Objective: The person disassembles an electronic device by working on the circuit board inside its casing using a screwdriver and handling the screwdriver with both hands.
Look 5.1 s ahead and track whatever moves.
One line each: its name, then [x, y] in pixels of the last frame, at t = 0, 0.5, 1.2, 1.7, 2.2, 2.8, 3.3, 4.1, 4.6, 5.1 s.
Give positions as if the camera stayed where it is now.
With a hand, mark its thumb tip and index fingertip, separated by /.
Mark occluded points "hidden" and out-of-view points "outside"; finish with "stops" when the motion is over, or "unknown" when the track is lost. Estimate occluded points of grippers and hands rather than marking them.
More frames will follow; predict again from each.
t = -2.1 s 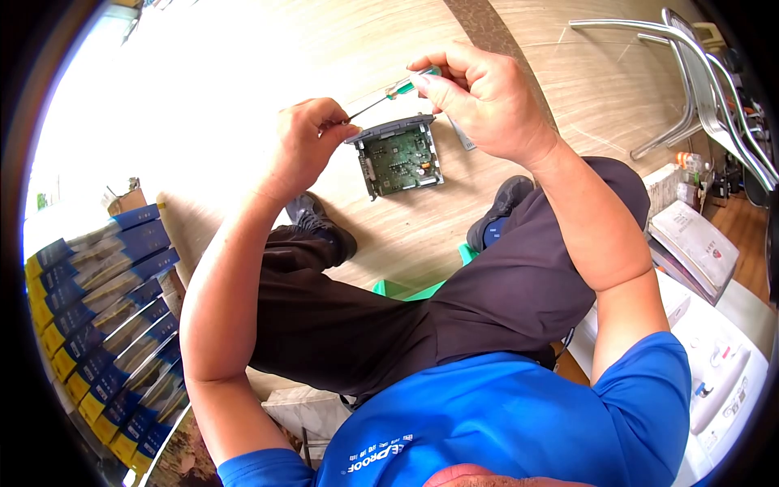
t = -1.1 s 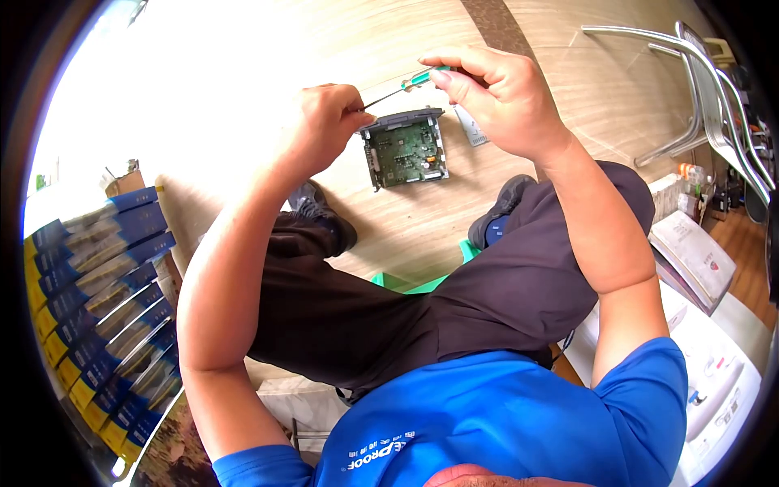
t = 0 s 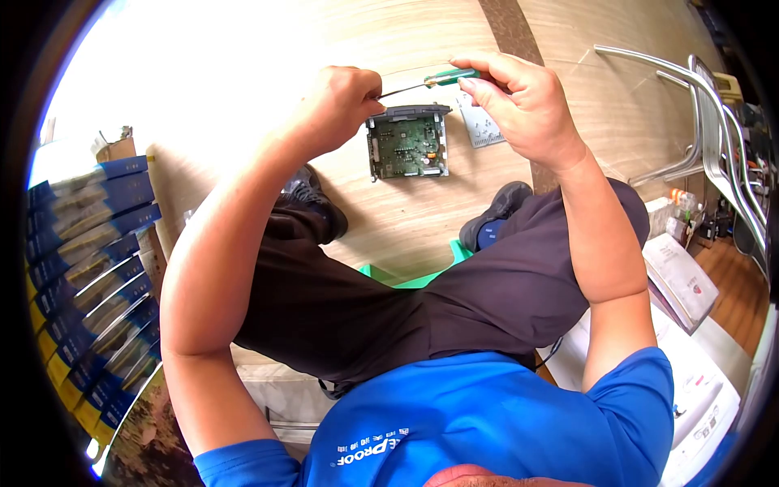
green-handled screwdriver: [430, 83] [431, 82] [447, 62] [446, 62] [447, 60] [444, 63] [446, 90] [412, 144] [408, 139] [411, 136]
left hand: [379, 104]/[369, 97] [377, 102]/[370, 95] [386, 84]/[382, 78] [382, 82]/[383, 79] [381, 81]/[383, 72] [379, 80]/[379, 76] [361, 95]/[363, 80] [364, 112]/[346, 104] [344, 114]/[337, 104] [351, 111]/[339, 103]
right hand: [473, 86]/[459, 66] [473, 85]/[457, 64] [486, 59]/[475, 49] [491, 65]/[479, 53] [490, 66]/[479, 51] [490, 66]/[480, 51] [472, 86]/[464, 73] [417, 147]/[416, 140] [410, 141]/[408, 136] [412, 139]/[411, 133]

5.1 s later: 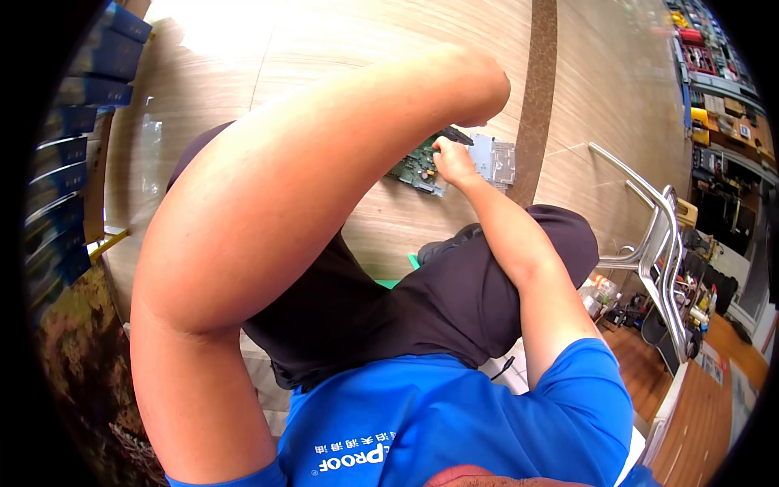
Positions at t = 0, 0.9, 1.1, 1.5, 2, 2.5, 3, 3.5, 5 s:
right hand: [436, 154]/[436, 147] [435, 153]/[433, 147] [434, 153]/[433, 147] [429, 153]/[432, 149] [421, 151]/[422, 147] stops

